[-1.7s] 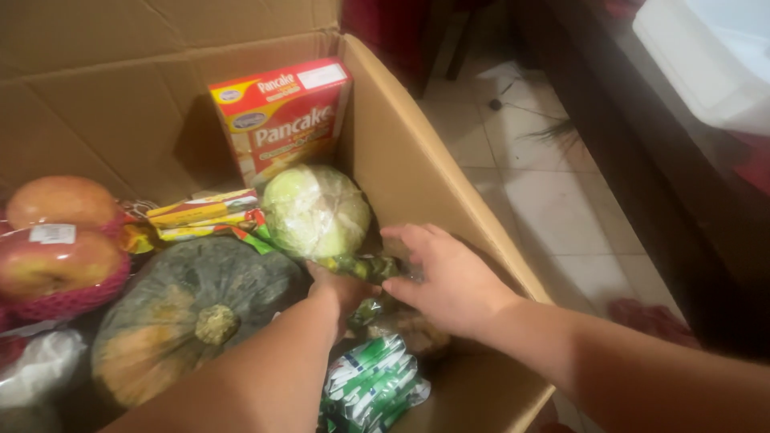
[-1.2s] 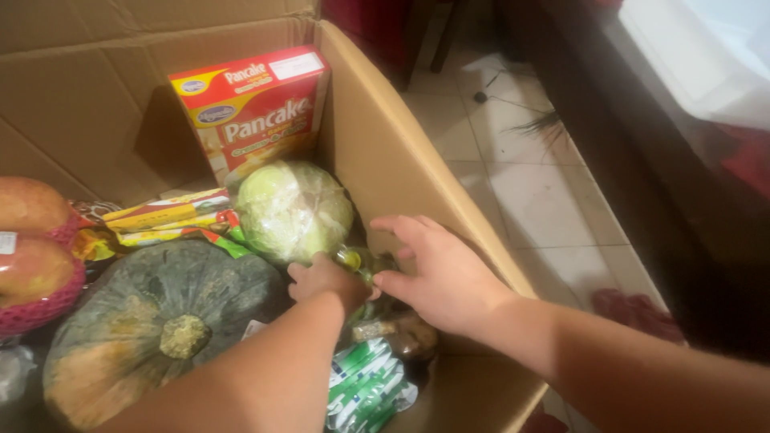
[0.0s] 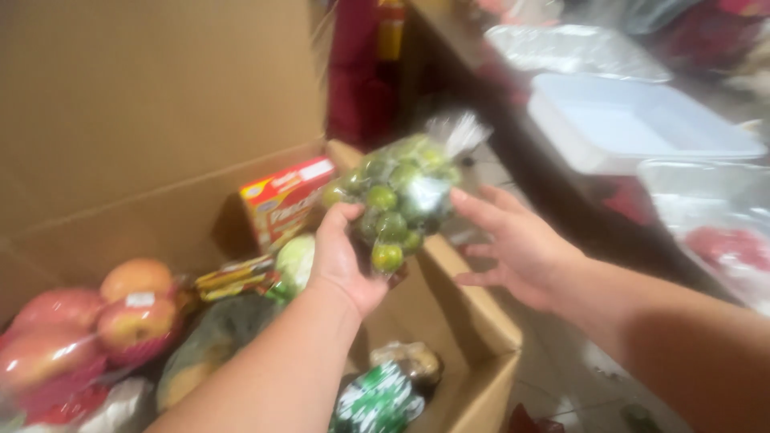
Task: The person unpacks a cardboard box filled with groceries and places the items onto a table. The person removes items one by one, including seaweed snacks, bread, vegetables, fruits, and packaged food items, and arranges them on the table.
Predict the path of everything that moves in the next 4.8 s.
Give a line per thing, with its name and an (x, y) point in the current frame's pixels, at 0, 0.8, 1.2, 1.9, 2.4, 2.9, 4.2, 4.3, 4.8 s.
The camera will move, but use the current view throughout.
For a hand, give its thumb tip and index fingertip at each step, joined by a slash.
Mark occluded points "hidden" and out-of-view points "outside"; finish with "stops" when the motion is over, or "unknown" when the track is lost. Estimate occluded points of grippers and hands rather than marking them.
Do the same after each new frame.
clear bag of small green limes: (397, 196) (750, 119) (714, 160) (668, 184) (672, 178) stops
plastic-wrapped ginger: (405, 361) (405, 361) (405, 361) (405, 361) (405, 361) (405, 361) (405, 367) (406, 368) (413, 377)
left hand: (358, 205)/(389, 202) (670, 162)/(645, 173) (684, 167)/(652, 195) (660, 149)/(646, 194) (621, 157)/(636, 176) (373, 255)/(381, 258) (402, 378)/(385, 354) (404, 380)/(384, 353) (419, 406)/(404, 347)
right hand: (458, 194)/(479, 193) (755, 132)/outside (703, 185)/(747, 137) (686, 226)/(708, 179) (665, 172)/(681, 118) (438, 285)/(423, 256) (409, 317)/(392, 303) (408, 318)/(392, 302) (407, 328)/(389, 311)

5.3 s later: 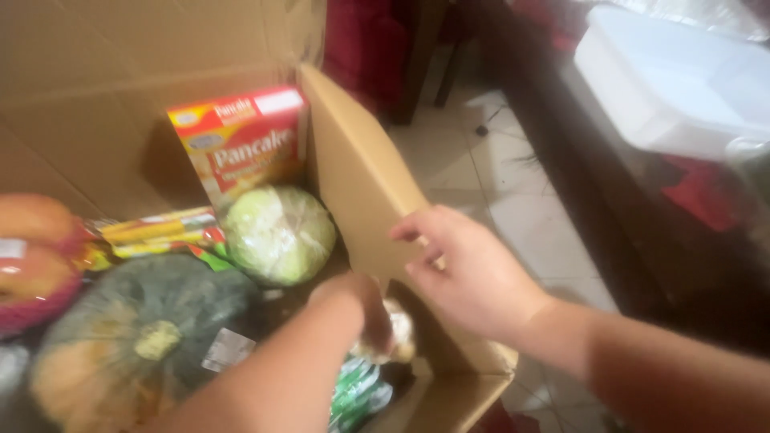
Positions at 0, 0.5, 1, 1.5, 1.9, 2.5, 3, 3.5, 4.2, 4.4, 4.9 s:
plastic-wrapped ginger: (390, 331) (587, 150) outside outside outside outside hidden hidden hidden hidden hidden
plastic-wrapped cabbage: (279, 235) (279, 235) (279, 235) (279, 235) (279, 235) (279, 235) (279, 235) (279, 235) (279, 235) (279, 235) (291, 245)
left hand: (387, 352)/(383, 308) (505, 115)/(512, 196) outside outside outside outside outside (446, 244)/(430, 235) (262, 226)/(261, 218) (271, 213)/(265, 205) (298, 196)/(275, 222)
right hand: (414, 267)/(397, 236) (533, 155)/(543, 121) outside outside outside outside outside (448, 195)/(434, 162) (244, 194)/(261, 174) (250, 182)/(276, 175) (284, 179)/(292, 206)

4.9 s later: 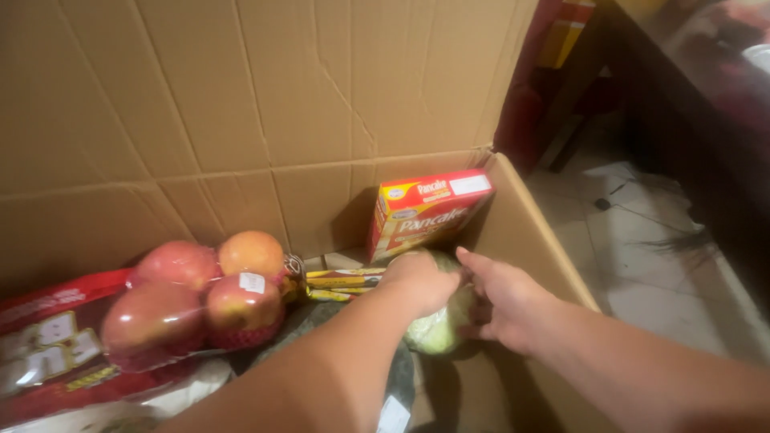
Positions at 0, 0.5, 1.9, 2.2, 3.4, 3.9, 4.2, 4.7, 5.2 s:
plastic-wrapped cabbage: (436, 307) (445, 300) (537, 232) (703, 207) hidden outside outside outside outside
left hand: (470, 269)/(430, 284) (460, 263)/(406, 238) (598, 220)/(516, 160) outside/(714, 118) outside outside outside outside outside
right hand: (460, 251)/(456, 275) (472, 264)/(448, 282) (645, 202)/(565, 225) outside/(725, 212) unknown

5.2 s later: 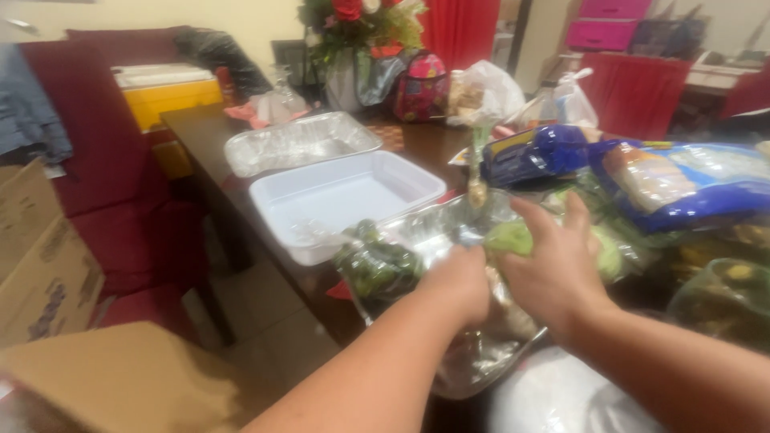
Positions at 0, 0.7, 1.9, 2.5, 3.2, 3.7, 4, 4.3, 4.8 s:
left hand: (498, 313)/(481, 269) (28, 394)/(76, 374) outside outside outside outside outside outside/(25, 334) (433, 325)/(400, 338)
right hand: (503, 259)/(517, 200) (47, 411)/(12, 367) outside outside outside outside (75, 432)/outside (275, 344)/(258, 355) (645, 337)/(576, 371)

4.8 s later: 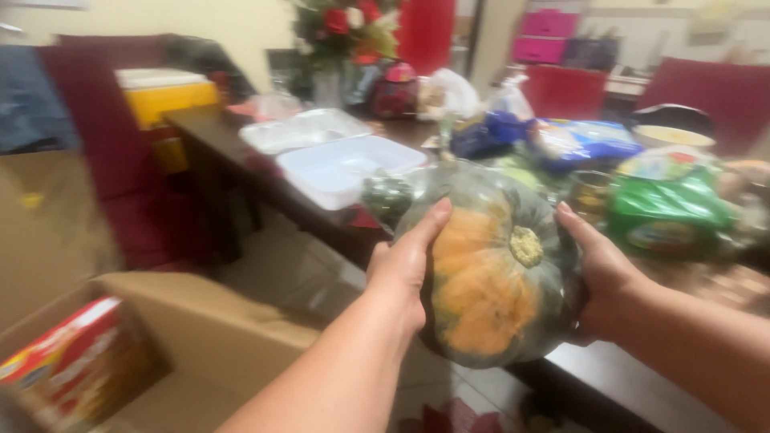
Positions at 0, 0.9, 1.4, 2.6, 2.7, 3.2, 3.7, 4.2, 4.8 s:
green and orange squash: (491, 267) (577, 287) (563, 274) (481, 279) stops
left hand: (447, 202)/(418, 241) (509, 226)/(514, 261) (495, 218)/(498, 252) (312, 341)/(327, 343) (265, 367)/(283, 370) outside outside outside outside
right hand: (562, 204)/(530, 246) (618, 225)/(608, 275) (607, 219)/(593, 245) (278, 361)/(264, 355) (215, 403)/(207, 395) outside outside outside outside

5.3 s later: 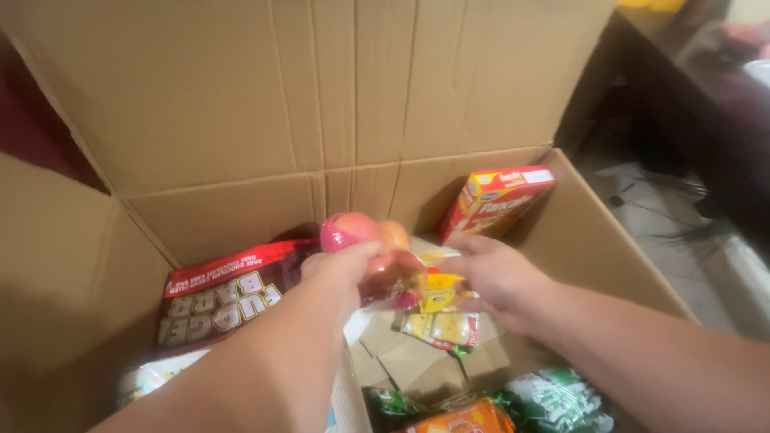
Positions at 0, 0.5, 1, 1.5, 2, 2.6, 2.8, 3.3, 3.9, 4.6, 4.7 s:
wrapped pack of four apples: (367, 255) (409, 327) (445, 334) (452, 339) (465, 315) outside outside outside outside outside outside
left hand: (384, 247)/(378, 256) (394, 297)/(370, 291) (448, 321)/(415, 316) (462, 306)/(382, 312) (454, 263)/(451, 288) (665, 163)/outside outside outside outside outside outside
right hand: (440, 261)/(444, 246) (449, 335)/(458, 314) (478, 323)/(479, 330) (457, 322)/(464, 324) (484, 291)/(500, 281) outside outside outside outside outside outside

